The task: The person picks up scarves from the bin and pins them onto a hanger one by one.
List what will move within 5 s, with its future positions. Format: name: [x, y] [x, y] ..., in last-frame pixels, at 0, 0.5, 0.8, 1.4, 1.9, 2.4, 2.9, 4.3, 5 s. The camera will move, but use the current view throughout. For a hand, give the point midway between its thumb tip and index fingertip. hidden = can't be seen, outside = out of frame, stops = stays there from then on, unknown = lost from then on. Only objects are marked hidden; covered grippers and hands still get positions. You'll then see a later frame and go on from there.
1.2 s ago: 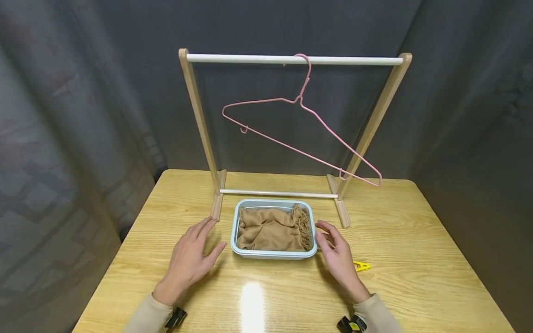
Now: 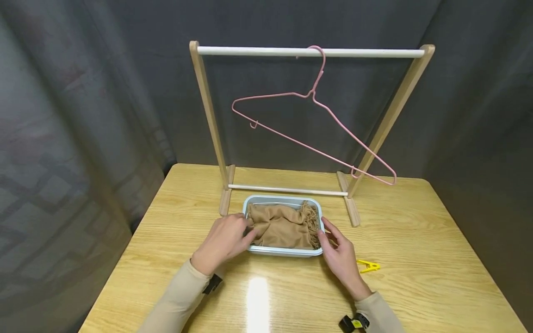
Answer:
tan fringed scarf: [283, 227] [283, 227] [283, 228] [279, 228] [282, 226] [283, 227] [283, 227] [261, 228] [267, 233]
left hand: [254, 235] [263, 233] [267, 230] [253, 220] [278, 242] [267, 245] [263, 224] [228, 198] [259, 227]

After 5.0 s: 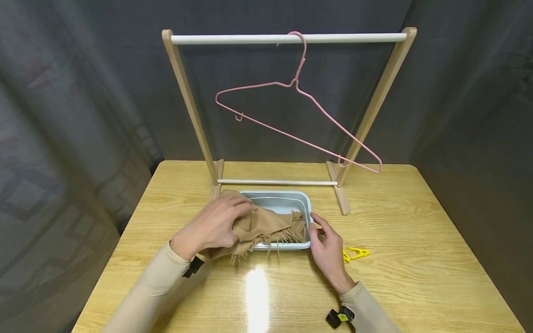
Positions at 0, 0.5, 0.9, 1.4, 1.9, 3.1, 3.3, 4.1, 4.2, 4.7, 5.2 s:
tan fringed scarf: [256, 227] [262, 230] [259, 228] [256, 218] [250, 203] [259, 230] [258, 229] [258, 229] [259, 231] [256, 230] [257, 218]
left hand: [248, 222] [269, 221] [264, 215] [254, 194] [239, 170] [265, 219] [262, 217] [264, 213] [267, 213] [261, 222] [260, 201]

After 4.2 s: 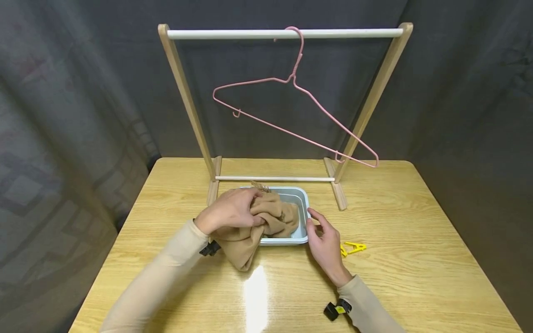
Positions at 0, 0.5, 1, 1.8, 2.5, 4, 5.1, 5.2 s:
tan fringed scarf: [257, 228] [254, 226] [255, 214] [256, 228] [253, 224] [253, 218] stops
left hand: [264, 209] [259, 218] [258, 197] [264, 222] [249, 214] [247, 199] stops
right hand: [311, 216] [311, 216] [310, 217] [311, 217] [311, 217] [344, 191] [373, 140] [372, 138]

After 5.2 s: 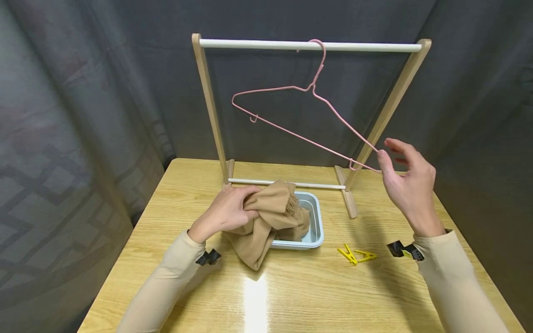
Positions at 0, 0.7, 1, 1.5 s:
right hand: [388, 147] [371, 143] [367, 144] [374, 139]

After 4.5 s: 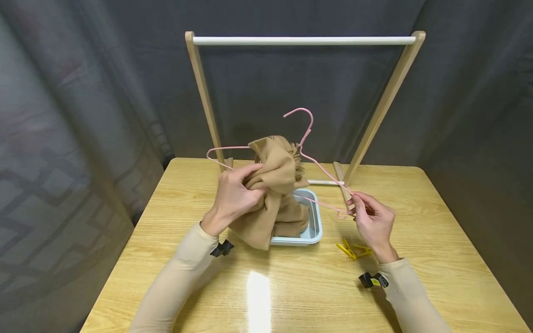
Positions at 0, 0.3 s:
pink wire hanger: [291, 172] [280, 174]
left hand: [265, 176] [276, 177]

